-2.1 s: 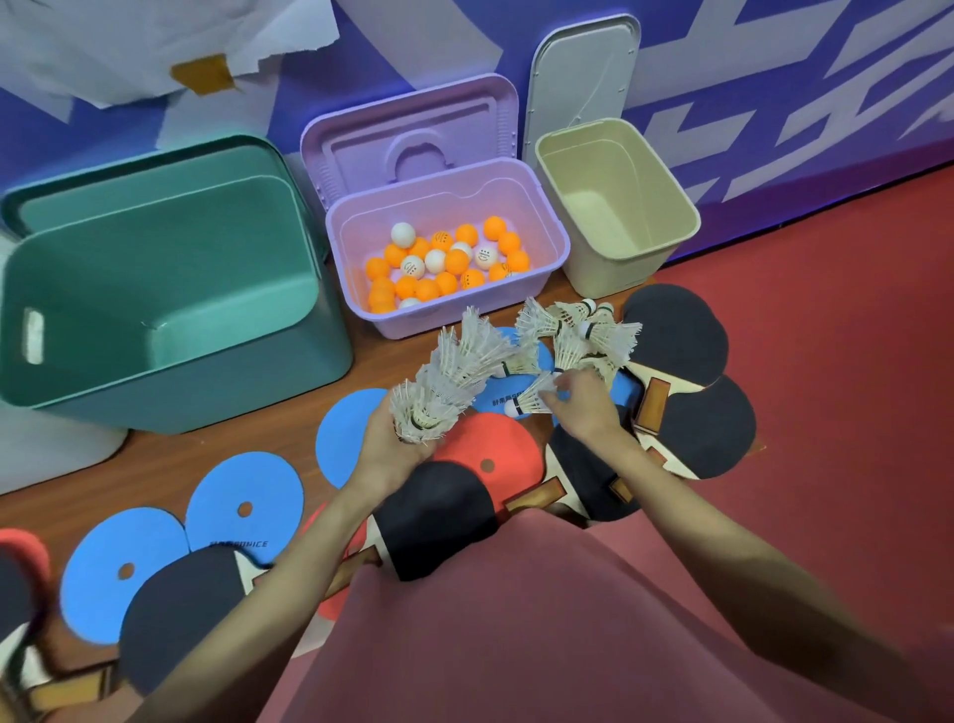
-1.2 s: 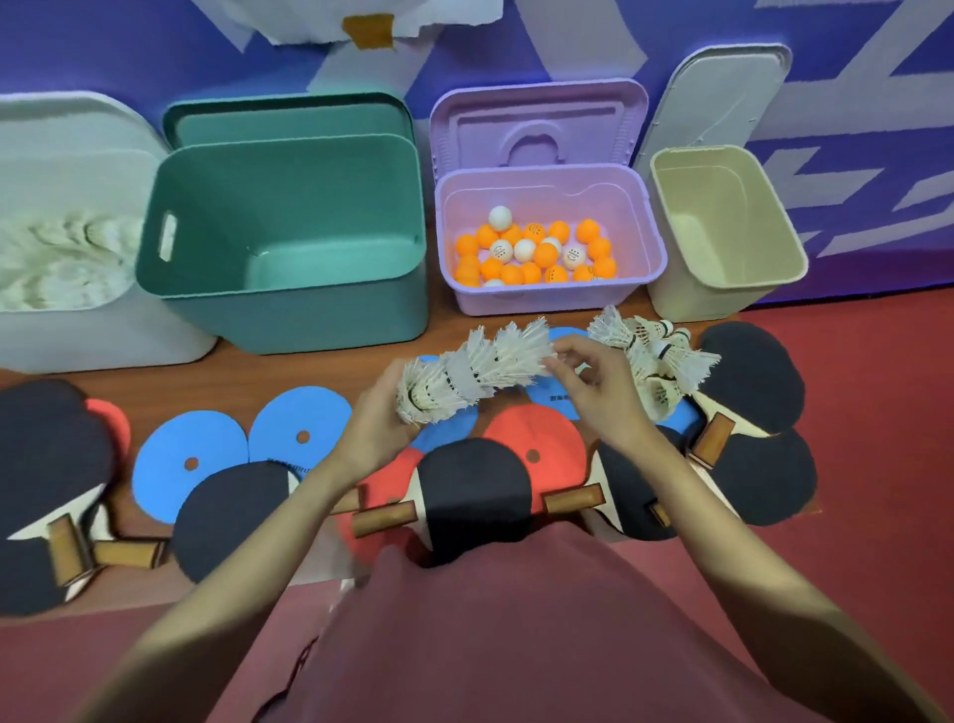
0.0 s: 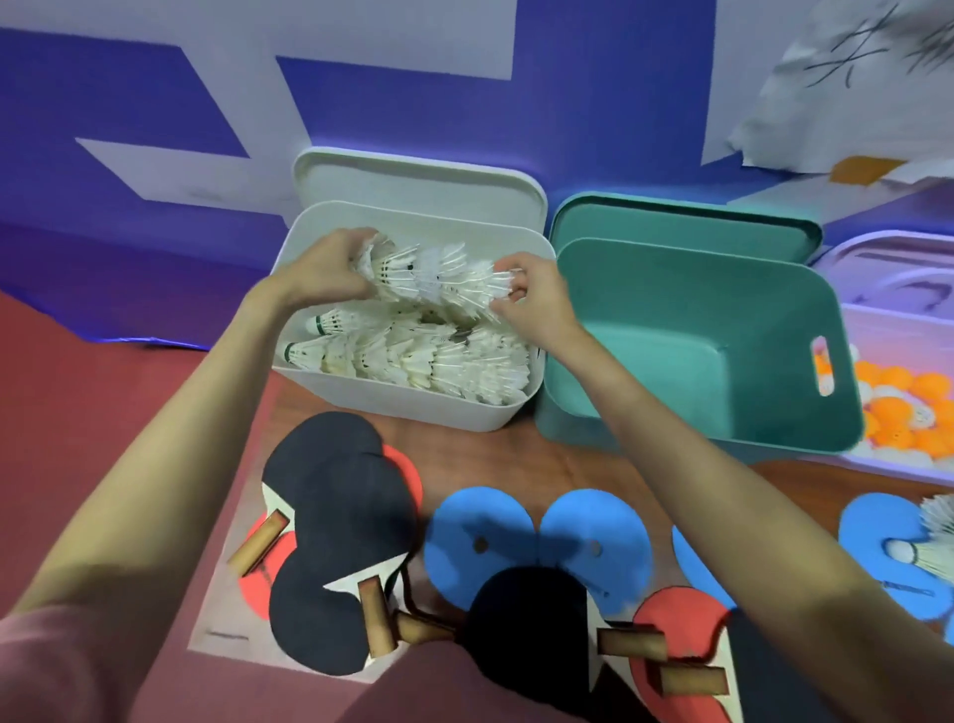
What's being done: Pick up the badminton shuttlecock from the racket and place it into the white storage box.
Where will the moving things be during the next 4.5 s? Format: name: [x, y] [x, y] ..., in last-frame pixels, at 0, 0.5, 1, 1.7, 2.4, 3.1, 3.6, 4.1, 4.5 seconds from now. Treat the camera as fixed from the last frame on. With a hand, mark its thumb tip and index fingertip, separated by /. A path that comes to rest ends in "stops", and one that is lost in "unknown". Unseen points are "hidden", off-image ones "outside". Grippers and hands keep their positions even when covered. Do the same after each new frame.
stack of white shuttlecocks: [435, 277] [426, 310] [481, 348] [481, 348] hidden hidden hidden hidden hidden
stack of white shuttlecocks: hidden hidden hidden hidden [953, 561] [942, 565] outside outside outside
left hand: [372, 292]/[382, 267] [380, 299]/[400, 299] [481, 319]/[464, 284] [890, 576]/[897, 517] [944, 578]/[931, 528] [928, 577]/[924, 553] outside outside outside
right hand: [496, 302]/[492, 270] [477, 326]/[468, 303] [563, 353]/[564, 309] outside outside outside outside outside outside

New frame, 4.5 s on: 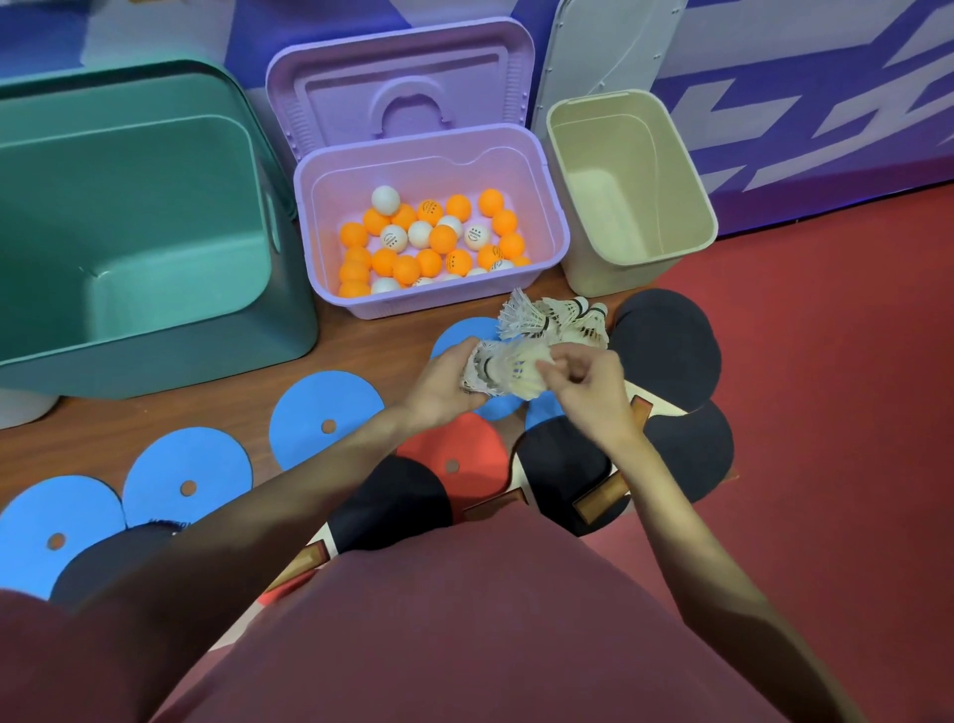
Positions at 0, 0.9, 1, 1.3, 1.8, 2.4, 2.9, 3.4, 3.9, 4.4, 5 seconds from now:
stack of white shuttlecocks: [489, 368] [481, 362] [482, 364] [486, 363] [461, 347] [464, 353] [449, 347] [440, 352] [448, 365] [459, 359] [445, 351]
white shuttlecock: [590, 325] [595, 304] [553, 332] [504, 355] hidden hidden hidden hidden hidden hidden hidden
white shuttlecock: [534, 353] [534, 353] [534, 353] [531, 356] [528, 359] [469, 333] hidden hidden hidden hidden hidden
white shuttlecock: [565, 310] [565, 310] [565, 310] [565, 310] [565, 310] [565, 310] [554, 313] [559, 334] [530, 298] [492, 322] hidden
left hand: [486, 395]/[487, 364] [474, 394]/[474, 359] [473, 395]/[475, 363] [484, 395]/[480, 366] [462, 391]/[455, 356] [466, 393]/[465, 356] [452, 394]/[446, 356] [447, 398]/[440, 356] [447, 408]/[438, 378] [454, 407]/[447, 370] [440, 412]/[426, 378]
right hand: [540, 362]/[542, 370] [624, 301]/[612, 320] [581, 316]/[575, 335] [522, 333]/[519, 336] [542, 366]/[547, 358] [499, 334]/[498, 357] [549, 331]/[559, 310] [580, 336]/[584, 350] [558, 292]/[542, 292] [511, 322]/[490, 326] [527, 345]/[517, 354]

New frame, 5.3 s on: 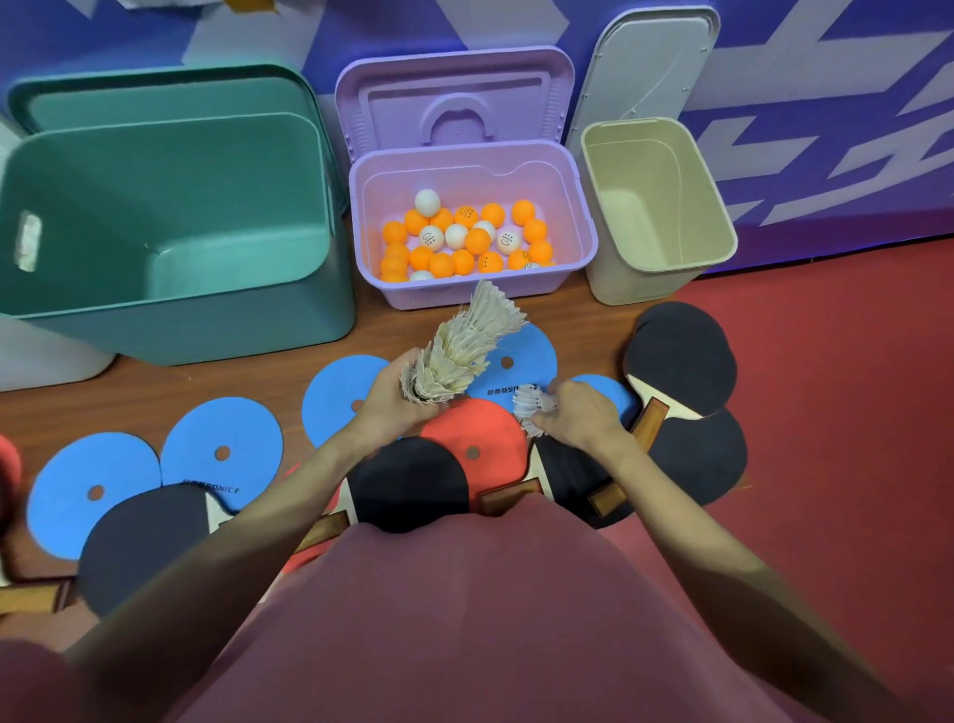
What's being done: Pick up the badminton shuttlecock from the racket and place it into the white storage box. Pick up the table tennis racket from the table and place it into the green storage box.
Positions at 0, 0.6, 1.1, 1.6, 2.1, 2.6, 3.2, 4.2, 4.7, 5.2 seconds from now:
stack of white shuttlecocks: [461, 346] [348, 387] [169, 343] outside outside outside outside stops
white shuttlecock: [534, 407] [427, 312] [205, 293] hidden hidden hidden hidden hidden hidden hidden
left hand: [453, 408]/[442, 372] [326, 451]/[316, 424] [102, 439]/[72, 372] outside outside outside outside outside outside outside
right hand: [541, 415]/[553, 400] [451, 323]/[441, 336] [213, 295]/[206, 267] outside outside outside outside outside outside outside

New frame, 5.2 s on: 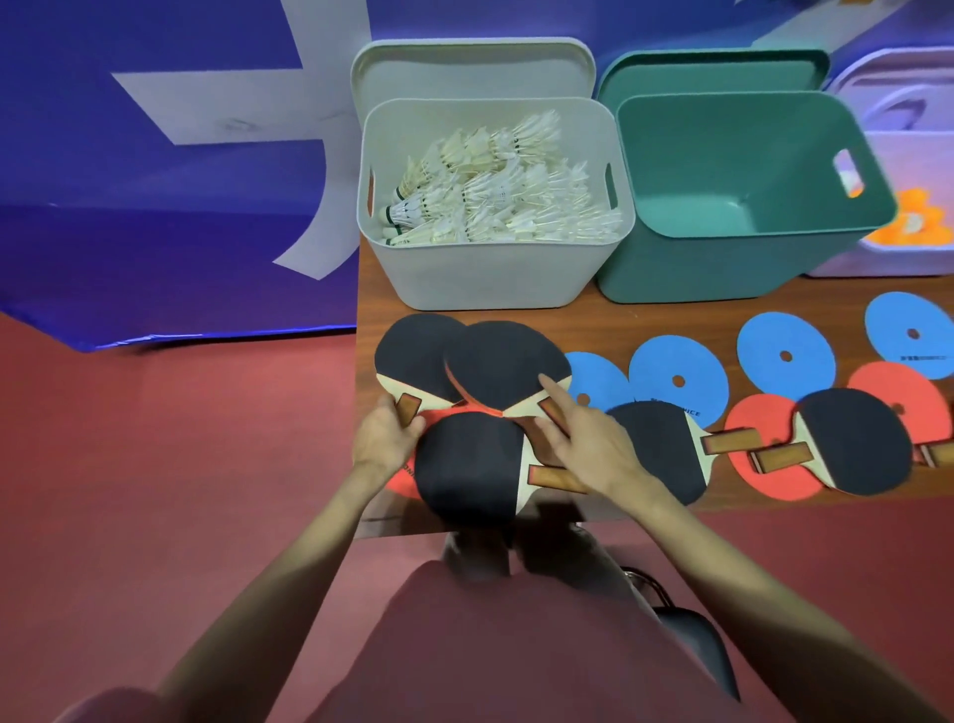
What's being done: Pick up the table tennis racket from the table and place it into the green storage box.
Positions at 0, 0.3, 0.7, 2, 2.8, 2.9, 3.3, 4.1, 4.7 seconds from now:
black table tennis racket: [419, 355] [491, 354] [650, 243] [700, 229] [676, 235] stops
black table tennis racket: [504, 365] [614, 342] [808, 255] [879, 129] [742, 189] [740, 197] [726, 207] [730, 225] [730, 225]
left hand: [418, 417]/[398, 416] [454, 429]/[443, 417] [614, 317]/[589, 308] [649, 226]/[639, 221] [661, 171]/[666, 159] [646, 171]/[651, 163] [575, 200]/[584, 195] [517, 406]/[531, 400] [547, 449]/[534, 439]
right hand: [539, 411]/[544, 367] [643, 421]/[659, 372] [812, 345]/[848, 301] [897, 199]/[925, 160] [732, 212]/[741, 210] [721, 214]/[740, 212] [672, 244]/[677, 245] [673, 406]/[674, 373] [733, 448]/[712, 433]

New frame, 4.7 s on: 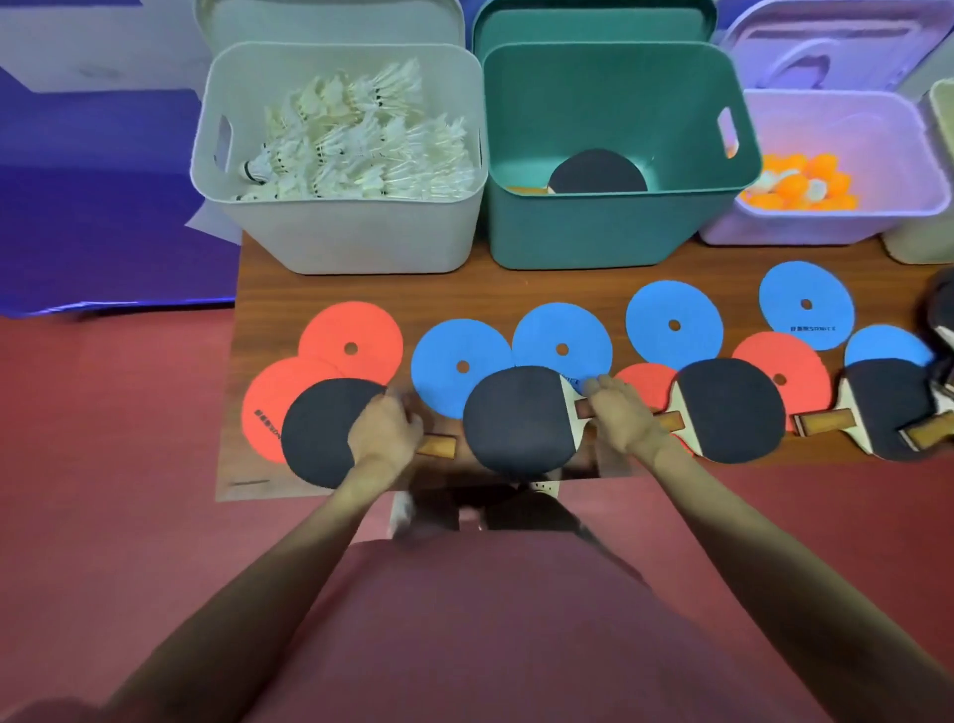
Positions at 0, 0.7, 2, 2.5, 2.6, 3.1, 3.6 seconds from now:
black table tennis racket: [331, 431] [343, 431] [617, 81] [632, 146] [637, 148] [611, 164] [611, 164]
black table tennis racket: [520, 420] [554, 357] [751, 80] [758, 88] [757, 87] [679, 95] [640, 147]
left hand: [409, 414]/[401, 404] [446, 417]/[432, 429] [585, 111]/[556, 134] [605, 133]/[579, 148] [610, 133]/[584, 149] [542, 154]/[535, 163] [543, 91]/[537, 79]
right hand: [601, 415]/[585, 400] [650, 373]/[640, 350] [768, 190]/[780, 182] [761, 174]/[770, 178] [756, 174]/[769, 180] [682, 148]/[687, 166] [608, 173]/[634, 160]

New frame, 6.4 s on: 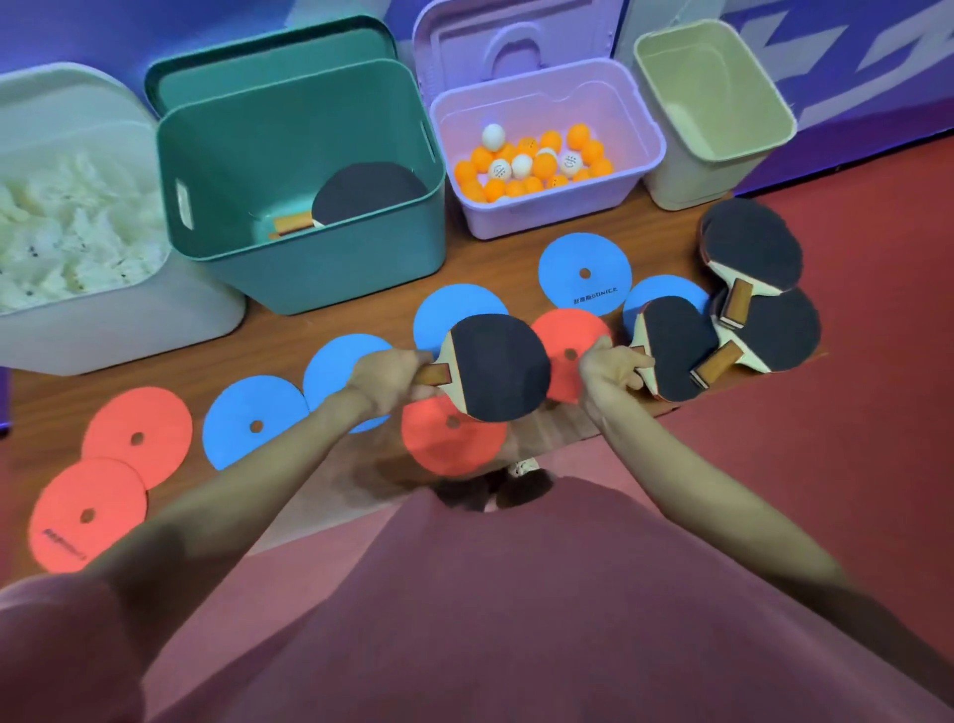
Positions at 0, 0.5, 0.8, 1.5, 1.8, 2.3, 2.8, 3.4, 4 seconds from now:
black table tennis racket: [496, 367] [433, 297] [348, 150] [351, 180] [342, 186] [313, 174] hidden hidden hidden
black table tennis racket: hidden [579, 277] [521, 167] [399, 85] [353, 94] [351, 143] [352, 180] [364, 182] [364, 182]
left hand: [439, 392]/[426, 377] [374, 345]/[351, 335] [305, 226]/[277, 217] [313, 211]/[290, 202] [293, 209]/[289, 198] [217, 169]/[216, 153] [185, 175]/[181, 146] [296, 199]/[281, 152] [615, 299]/[613, 271]

